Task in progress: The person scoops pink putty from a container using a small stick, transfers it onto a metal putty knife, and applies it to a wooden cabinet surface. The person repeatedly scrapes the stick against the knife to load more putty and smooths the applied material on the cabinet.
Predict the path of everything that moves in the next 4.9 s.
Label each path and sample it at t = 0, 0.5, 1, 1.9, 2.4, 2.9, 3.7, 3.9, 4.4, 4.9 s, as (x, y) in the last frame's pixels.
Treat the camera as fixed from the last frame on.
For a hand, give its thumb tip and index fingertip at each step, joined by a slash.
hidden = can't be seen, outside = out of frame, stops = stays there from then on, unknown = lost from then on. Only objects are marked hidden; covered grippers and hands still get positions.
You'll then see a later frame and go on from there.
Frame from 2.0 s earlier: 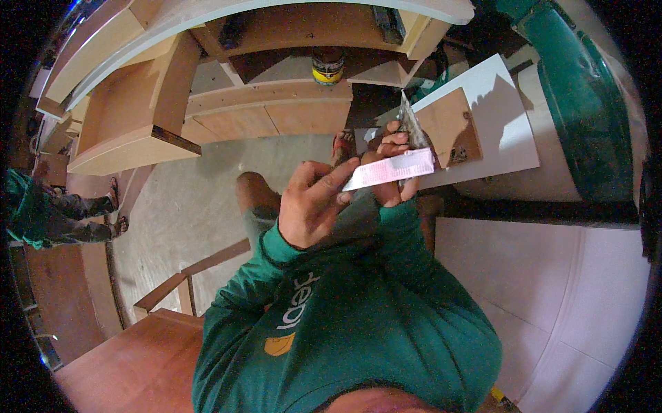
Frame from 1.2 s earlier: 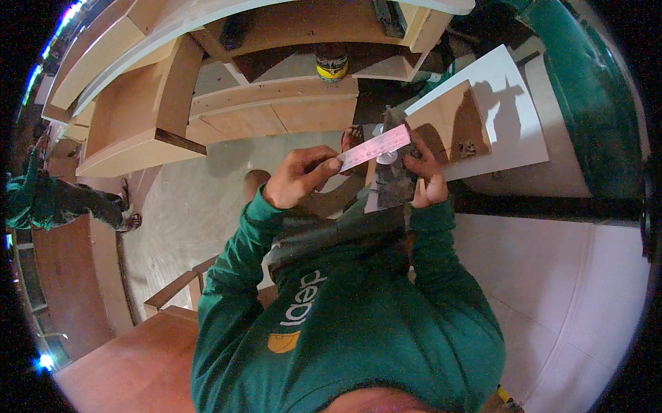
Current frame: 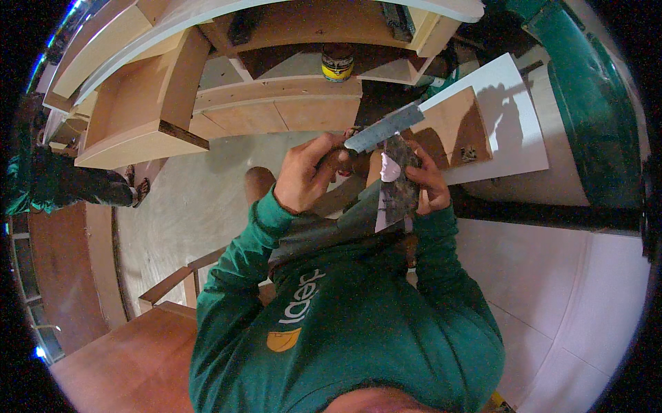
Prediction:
narrow steel ruler-like mixing stick: (372, 134) (333, 153) (317, 105) (298, 58) (302, 58) (300, 59) (331, 114) (340, 139) (344, 162) (348, 162)
wide metal putty scraper blade: (398, 184) (410, 174) (401, 155) (372, 166) (374, 165) (373, 162) (383, 156) (389, 150) (393, 148) (395, 151)
left hand: (339, 157)/(347, 142) (304, 167)/(307, 157) (304, 125)/(299, 115) (303, 65)/(305, 58) (303, 65)/(309, 57) (306, 68)/(310, 62) (309, 124)/(324, 121) (316, 155)/(330, 135) (308, 188)/(336, 161) (309, 186)/(338, 161)
right hand: (417, 176)/(404, 152) (420, 166)/(416, 137) (412, 159)/(409, 139) (385, 172)/(387, 158) (386, 170)/(388, 157) (387, 168)/(389, 153) (394, 161)/(389, 150) (395, 170)/(397, 151) (403, 152)/(403, 140) (404, 151)/(404, 141)

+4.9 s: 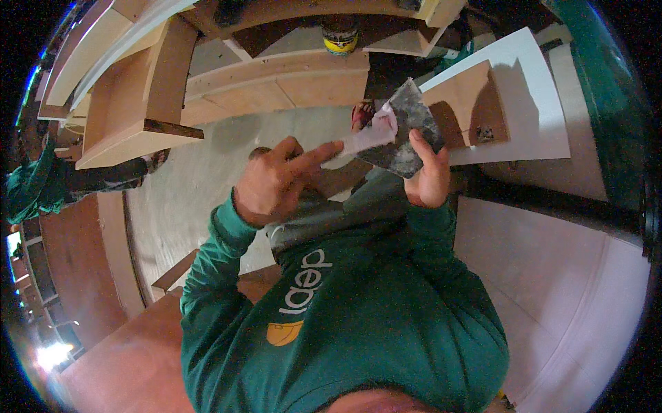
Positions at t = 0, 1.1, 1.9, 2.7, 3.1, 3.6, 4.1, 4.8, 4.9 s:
narrow steel ruler-like mixing stick: (350, 146) (349, 137) (351, 156) (347, 156) (336, 126) (349, 134) (321, 134) (342, 146) (345, 138)
left hand: (307, 173)/(338, 145) (311, 168)/(333, 143) (311, 171)/(328, 150) (304, 169)/(328, 148) (290, 144)/(317, 126) (297, 152)/(326, 132) (276, 157)/(301, 132) (294, 168)/(328, 143) (296, 166)/(327, 142)
right hand: (414, 133)/(414, 120) (412, 137)/(408, 123) (413, 136)/(409, 121) (413, 142)/(407, 130) (404, 167)/(408, 141) (411, 155)/(408, 139) (431, 128)/(417, 112) (417, 131)/(415, 116) (417, 129)/(413, 117)

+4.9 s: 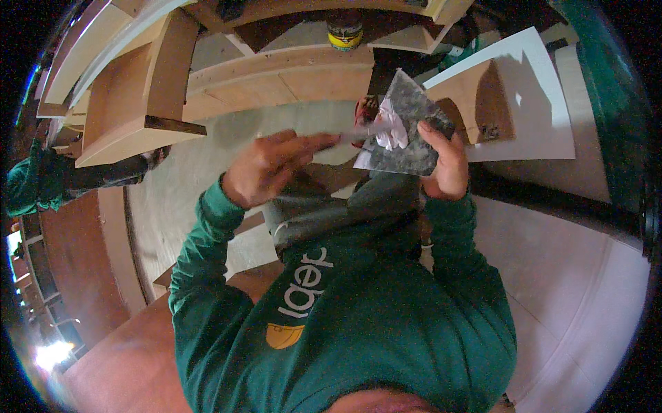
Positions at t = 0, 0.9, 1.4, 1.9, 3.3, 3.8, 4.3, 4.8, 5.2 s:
narrow steel ruler-like mixing stick: (350, 135) (348, 153) (338, 160) (334, 132) (344, 137) (350, 129) (312, 128) (371, 157) (367, 145)
wide metal putty scraper blade: (403, 129) (395, 138) (391, 151) (396, 139) (399, 131) (399, 130) (411, 122) (431, 99) (432, 115)
left hand: (299, 163)/(332, 139) (298, 163)/(327, 148) (294, 162)/(321, 151) (289, 151)/(314, 133) (309, 164)/(333, 144) (309, 156)/(332, 131) (281, 154)/(296, 130) (342, 175)/(359, 165) (338, 164)/(358, 151)
right hand: (422, 127)/(418, 114) (410, 128)/(401, 118) (407, 127)/(392, 123) (415, 128)/(399, 119) (411, 135)/(411, 110) (414, 130)/(414, 109) (432, 118)/(422, 107) (447, 121)/(453, 90) (431, 140)/(445, 111)

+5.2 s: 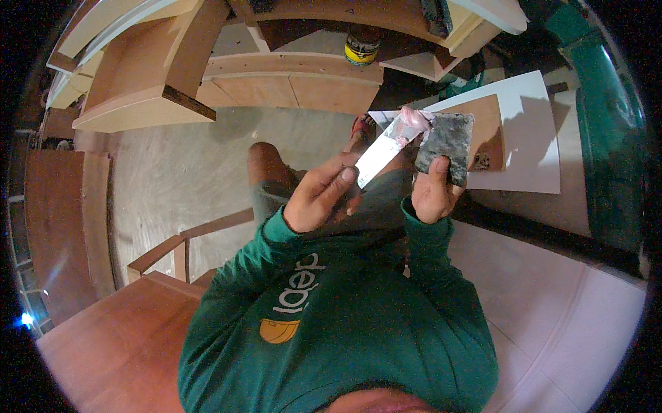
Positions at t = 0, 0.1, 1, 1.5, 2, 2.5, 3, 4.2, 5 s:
narrow steel ruler-like mixing stick: (376, 157) (375, 150) (359, 149) (367, 137) (368, 131) (347, 103) (381, 146) (363, 131) (338, 140)
wide metal putty scraper blade: (439, 139) (436, 141) (443, 124) (432, 134) (418, 138) (413, 145) (405, 156) (419, 154) (407, 153)
left hand: (347, 171)/(365, 162) (344, 167)/(363, 158) (327, 167)/(344, 156) (336, 157)/(353, 145) (318, 151)/(351, 128) (303, 122)/(326, 101) (335, 156)/(361, 139) (311, 156)/(339, 130) (281, 156)/(328, 132)
right hand: (434, 162)/(450, 137) (438, 161)/(450, 139) (455, 144)/(455, 121) (433, 151)/(443, 131) (442, 143)/(434, 115) (436, 148)/(432, 122) (433, 146)/(414, 126) (451, 149)/(435, 124) (427, 146)/(415, 134)

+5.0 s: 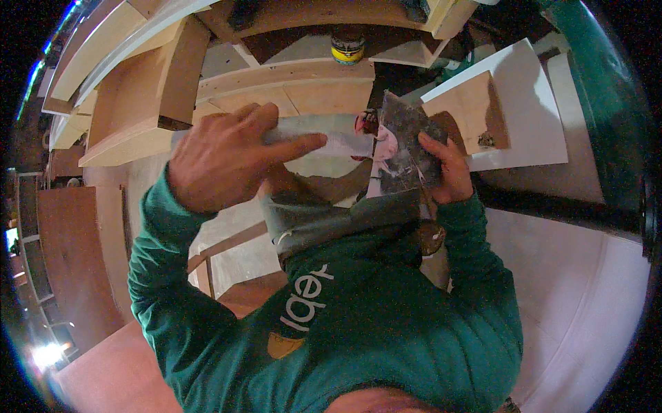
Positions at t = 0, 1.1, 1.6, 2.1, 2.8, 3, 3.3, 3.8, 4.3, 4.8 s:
narrow steel ruler-like mixing stick: (329, 144) (363, 148) (363, 141) (362, 137) (368, 149) (365, 151) (367, 140) (358, 136) (350, 120) (366, 124)
left hand: (277, 166)/(318, 137) (303, 159)/(349, 144) (306, 165)/(340, 136) (306, 161)/(351, 135) (307, 169)/(352, 146) (315, 172)/(350, 149) (317, 165)/(353, 143) (299, 160)/(340, 133) (292, 164)/(338, 116) (305, 162)/(352, 118)
right hand: (422, 135)/(409, 125) (428, 130)/(415, 122) (435, 133)/(423, 118) (431, 144)/(422, 123) (432, 146)/(423, 127) (430, 134)/(417, 123) (439, 125)/(421, 115) (426, 138)/(415, 119) (425, 128)/(413, 121) (428, 128)/(417, 121)

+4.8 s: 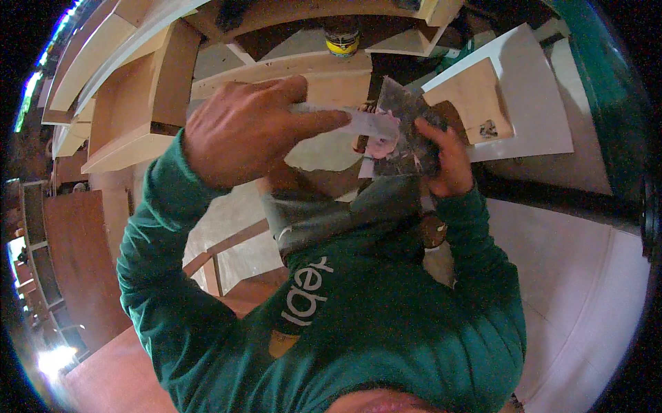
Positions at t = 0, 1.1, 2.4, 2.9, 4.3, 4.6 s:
narrow steel ruler-like mixing stick: (352, 121) (354, 125) (354, 148) (364, 130) (373, 149) (373, 148)
wide metal putty scraper blade: (399, 134) (404, 129) (403, 132) (404, 129) (441, 120) (447, 111)
left hand: (293, 163)/(337, 117) (305, 149)/(334, 124) (312, 165)/(342, 143) (310, 155)/(341, 131) (342, 166)/(364, 152) (339, 167)/(362, 152)
right hand: (420, 121)/(410, 114) (428, 118)/(414, 107) (422, 118)/(411, 106) (430, 114)/(411, 108) (454, 139)/(455, 111) (459, 132)/(461, 107)

